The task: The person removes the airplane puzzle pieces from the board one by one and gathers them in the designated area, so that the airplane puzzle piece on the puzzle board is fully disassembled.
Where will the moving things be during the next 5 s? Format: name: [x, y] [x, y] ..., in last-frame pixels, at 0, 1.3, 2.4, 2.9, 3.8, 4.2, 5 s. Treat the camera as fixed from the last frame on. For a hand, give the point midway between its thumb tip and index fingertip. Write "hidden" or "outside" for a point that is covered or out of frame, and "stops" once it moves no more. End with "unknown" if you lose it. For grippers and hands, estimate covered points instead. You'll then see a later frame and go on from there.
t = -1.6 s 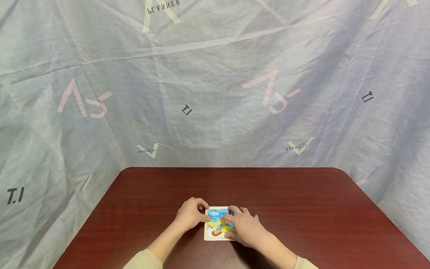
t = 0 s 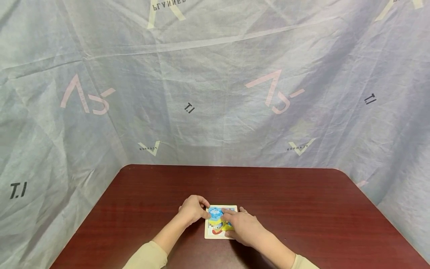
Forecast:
blue sky corner puzzle piece: [212, 211] [211, 211] [212, 210] [205, 212] [189, 212] [182, 212] [168, 212]
left hand: [212, 212] [213, 212] [214, 208] [207, 208] [191, 209] [183, 209] [170, 209]

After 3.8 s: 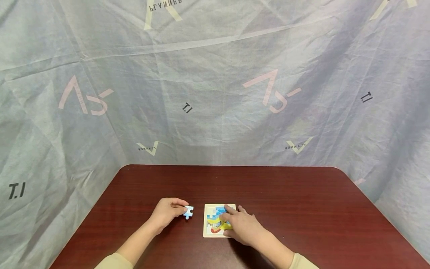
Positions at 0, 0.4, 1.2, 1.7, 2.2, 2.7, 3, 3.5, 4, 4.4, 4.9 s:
blue sky corner puzzle piece: [188, 211] [180, 212] [167, 211] stops
left hand: [189, 208] [182, 209] [169, 208] [166, 209] [165, 208] [166, 207] [168, 206] [175, 205] [184, 206] [194, 207] [203, 209]

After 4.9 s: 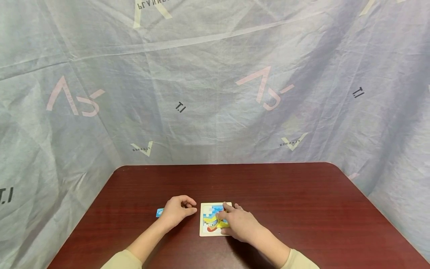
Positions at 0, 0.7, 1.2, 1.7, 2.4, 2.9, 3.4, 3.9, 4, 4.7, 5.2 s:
left hand: [198, 208] [208, 209] [214, 211] [213, 213] [213, 213] [213, 213] [212, 215] [215, 212] stops

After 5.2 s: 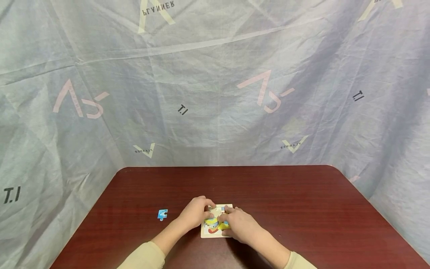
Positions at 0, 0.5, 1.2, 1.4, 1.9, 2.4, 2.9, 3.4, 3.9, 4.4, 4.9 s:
blue sky edge puzzle piece: [215, 211] [214, 212] [212, 212] [212, 209] [211, 206] [202, 207] [190, 205] [181, 208] [177, 210] stops
left hand: [217, 213] [215, 212] [214, 206] [213, 205] [211, 206] [202, 205] [190, 203] [182, 205] stops

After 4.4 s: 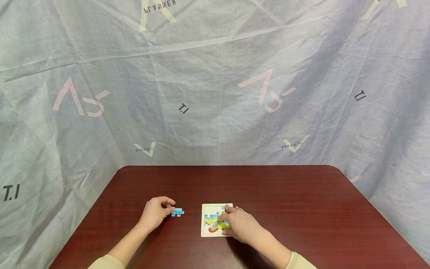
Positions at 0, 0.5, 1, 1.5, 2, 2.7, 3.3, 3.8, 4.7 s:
left hand: [177, 207] [179, 206] [187, 207] [202, 207] [212, 207] [219, 209] [223, 211] stops

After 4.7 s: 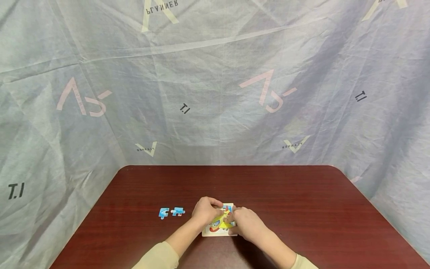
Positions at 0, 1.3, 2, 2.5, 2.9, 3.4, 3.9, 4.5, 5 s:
airplane tail puzzle piece: [227, 209] [226, 208] [217, 209] [208, 208] [200, 207] [194, 208] stops
left hand: [226, 210] [226, 208] [217, 208] [208, 207] [200, 206] [193, 208] [193, 210] [192, 207] [197, 209]

